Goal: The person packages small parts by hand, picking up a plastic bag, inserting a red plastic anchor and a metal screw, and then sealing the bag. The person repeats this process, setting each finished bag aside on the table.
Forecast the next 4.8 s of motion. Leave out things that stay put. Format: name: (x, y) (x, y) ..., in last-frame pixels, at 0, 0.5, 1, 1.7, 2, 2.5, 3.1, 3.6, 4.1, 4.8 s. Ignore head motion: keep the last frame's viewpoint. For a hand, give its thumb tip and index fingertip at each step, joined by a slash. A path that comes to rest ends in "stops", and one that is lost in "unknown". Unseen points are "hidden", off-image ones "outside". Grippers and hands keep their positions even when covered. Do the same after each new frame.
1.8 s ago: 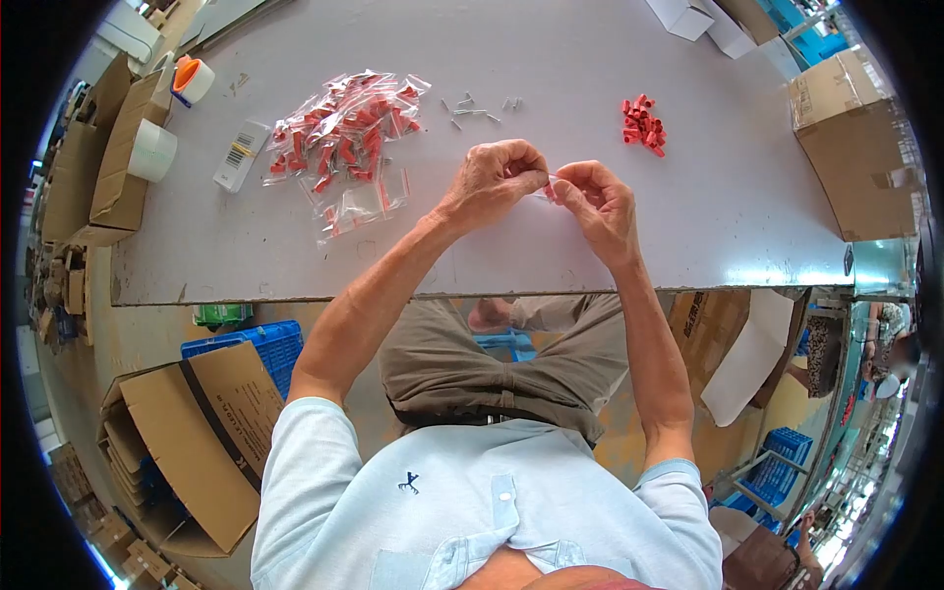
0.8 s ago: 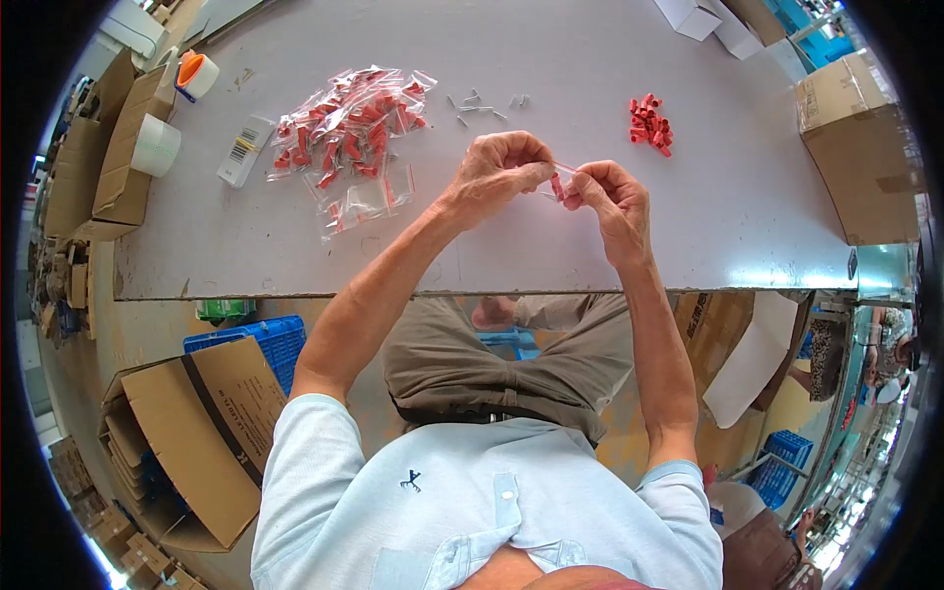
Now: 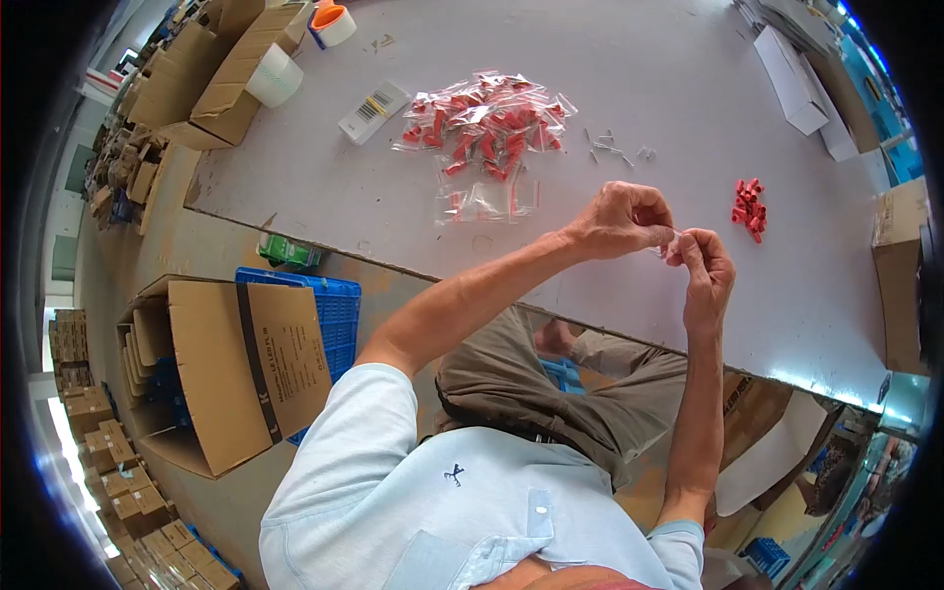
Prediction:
small clear zip bag with red anchor: (670, 248) (665, 244) (667, 250) (666, 257) (670, 245) (483, 85) hidden hidden hidden hidden
small empty clear zip bag: hidden hidden hidden hidden hidden hidden hidden (611, 313) (663, 327) (676, 328)
left hand: (667, 238)/(666, 229) (663, 233)/(663, 226) (661, 234)/(660, 230) (658, 238)/(658, 237) (656, 226)/(661, 224) (474, 77)/(472, 66) (514, 261)/(520, 225) (515, 262)/(520, 236) unknown
right hand: (686, 235)/(679, 236) (677, 238)/(676, 236) (687, 245)/(685, 242) (680, 256)/(680, 253) (690, 246)/(683, 240) (671, 248)/(669, 243) (557, 228)/(554, 205) (617, 352)/(624, 319) (663, 318)/(667, 318) (678, 309)/(677, 308)

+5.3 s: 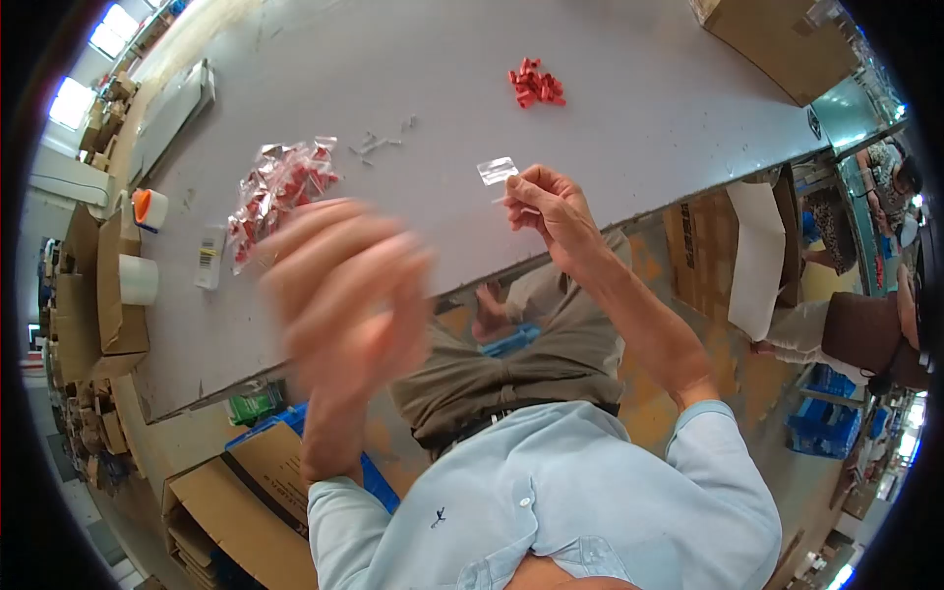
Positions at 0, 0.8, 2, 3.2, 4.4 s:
small empty clear zip bag: (499, 177) (471, 161) (462, 150) hidden (451, 158)
left hand: (415, 258)/(387, 240) (476, 181)/(482, 159) (461, 156)/(459, 157) (452, 153)/(446, 155) (440, 157)/(440, 152)
right hand: (512, 177)/(515, 192) (491, 137)/(496, 152) (476, 135)/(479, 132) (473, 157)/(483, 153) (456, 156)/(466, 153)

